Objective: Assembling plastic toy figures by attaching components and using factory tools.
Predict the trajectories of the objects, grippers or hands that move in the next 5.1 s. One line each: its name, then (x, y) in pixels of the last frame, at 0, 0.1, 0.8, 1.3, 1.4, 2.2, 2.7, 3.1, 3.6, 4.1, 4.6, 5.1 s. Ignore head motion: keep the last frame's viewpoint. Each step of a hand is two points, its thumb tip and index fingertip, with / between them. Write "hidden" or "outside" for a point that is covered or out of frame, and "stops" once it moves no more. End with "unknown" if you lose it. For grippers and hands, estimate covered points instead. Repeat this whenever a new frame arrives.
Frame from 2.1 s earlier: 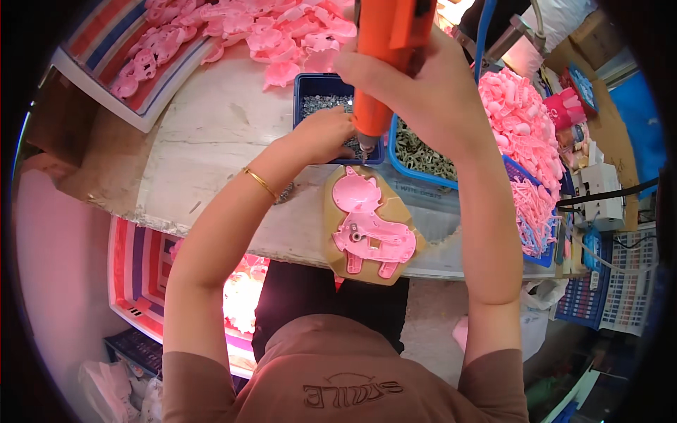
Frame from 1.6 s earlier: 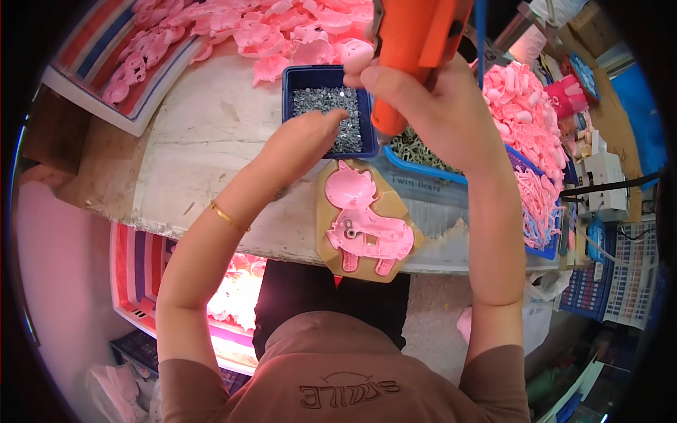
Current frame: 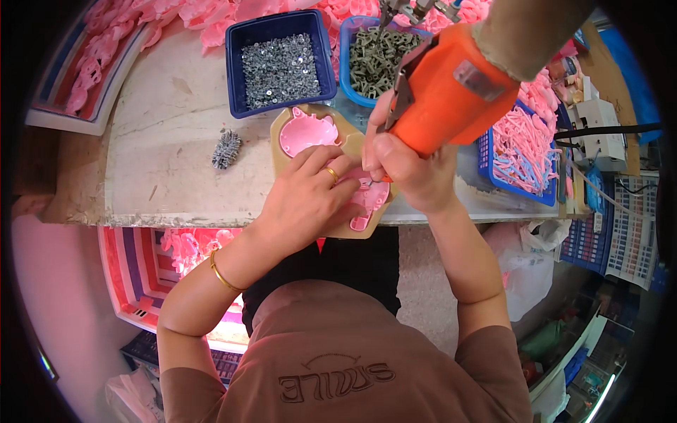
orange electric screwdriver: (450, 93) (450, 96) outside stops
black pneumatic screwdriver with blue hose: (415, 8) (415, 8) (415, 8) outside (431, 31) (420, 47) outside stops
pink toy animal body shell: (344, 178) (344, 178) (344, 178) (344, 178) (344, 178) (344, 178) (213, 256) hidden hidden hidden hidden hidden
pink toy leg piece: hidden hidden hidden hidden hidden hidden hidden hidden (429, 169) (402, 182) (395, 178) (368, 194)
left hand: (349, 206)/(350, 186) (349, 205)/(349, 186) (339, 217)/(342, 184) (340, 216)/(337, 185) (340, 216)/(337, 186) (339, 213)/(340, 186) (211, 297)/(202, 276) (239, 262)/(237, 219) (363, 189)/(372, 147) (345, 204)/(355, 186) (342, 207)/(346, 188) (329, 241)/(344, 218)
right hand: (372, 136)/(373, 112) (370, 140)/(375, 118) outside unknown

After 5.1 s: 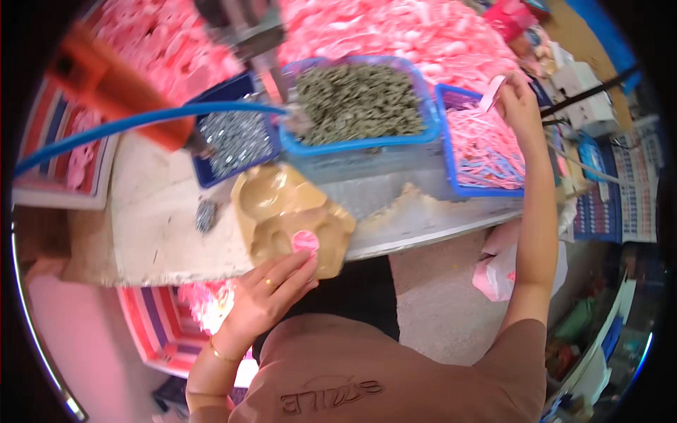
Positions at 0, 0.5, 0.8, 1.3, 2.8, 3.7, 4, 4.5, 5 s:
pink toy leg piece: (305, 245) (316, 254) (322, 260) stops
pink toy leg piece: (492, 93) (321, 227) (278, 247) (279, 263) stops
pink toy animal body shell: hidden hidden hidden hidden (273, 186) (280, 232) (282, 232) (291, 228) (291, 228)
left hand: (304, 282)/(309, 262) (329, 278)/(334, 255) (310, 290)/(314, 278) (213, 229)/(211, 223) (287, 279)/(288, 269) (315, 283)/(316, 262) (309, 281)/(311, 263) (307, 284)/(313, 271) (315, 269)/(322, 257)
right hand: (496, 91)/(487, 84) (338, 216)/(326, 208) (284, 235)/(283, 229) (311, 85)/(311, 85) (347, 208)/(343, 191) (336, 251)/(327, 214) (335, 250)/(326, 213) (399, 115)/(394, 107) (393, 98)/(384, 92)

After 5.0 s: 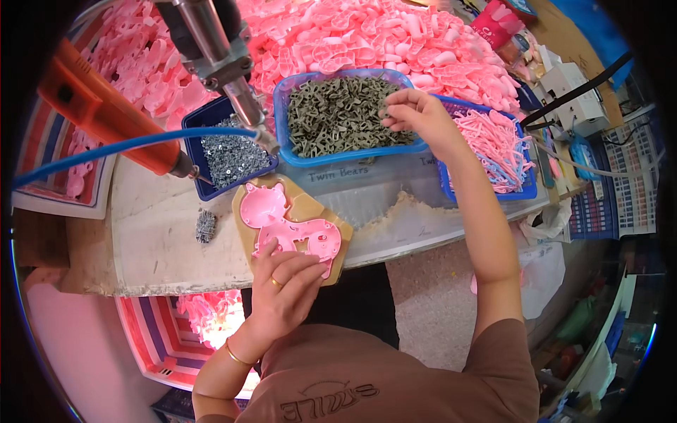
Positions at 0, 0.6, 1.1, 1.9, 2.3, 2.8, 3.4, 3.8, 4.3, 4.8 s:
small olive-grey connector: (385, 111) (336, 187) (342, 208) (326, 224) (322, 217) (322, 219) (322, 221) (314, 234) (279, 243) (283, 248)
thin pink rod with ring end: hidden hidden hidden hidden (490, 139) (330, 218) (334, 222) (325, 233) (289, 247) (301, 249)
left hand: (316, 277)/(323, 265) (330, 197)/(333, 178) (327, 195)/(340, 197) (315, 212)/(321, 213) (307, 208)/(315, 208) (305, 203)/(310, 208) (313, 210)/(314, 215) (303, 220)/(308, 225) (263, 253)/(263, 240) (293, 276)/(284, 254)
right hand: (390, 109)/(381, 103) (342, 199)/(340, 180) (354, 223)/(348, 192) (460, 160)/(463, 156) (488, 140)/(490, 133) (341, 230)/(336, 203) (339, 228)/(346, 212) (325, 241)/(317, 229) (296, 248)/(297, 241) (310, 247)/(310, 238)

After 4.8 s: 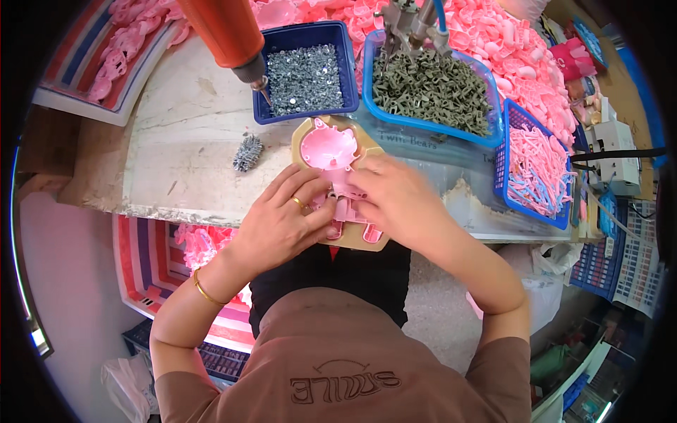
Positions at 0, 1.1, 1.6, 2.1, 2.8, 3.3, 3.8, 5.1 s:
orange electric screwdriver: (222, 26) (222, 26) outside outside (430, 29) (468, 109) (467, 121) hidden
black pneumatic screwdriver with blue hose: (415, 19) (415, 19) (415, 19) (415, 19) (415, 19) (415, 19) (415, 19) (459, 78)
thin pink rod with ring end: (349, 204) (362, 198) stops
left hand: (331, 231)/(330, 205) (299, 177)/(302, 161) (303, 99)/(296, 94) (333, 129)/(331, 119) (357, 176)/(358, 155) (362, 219)/(368, 198) (360, 214)/(361, 199) (353, 228)/(351, 200)
right hand: (360, 204)/(362, 195) (195, 8)/outside (242, 6)/outside (301, 28)/(296, 8) (331, 81)/(326, 51) (392, 143)/(392, 119) (387, 153)/(391, 139) outside

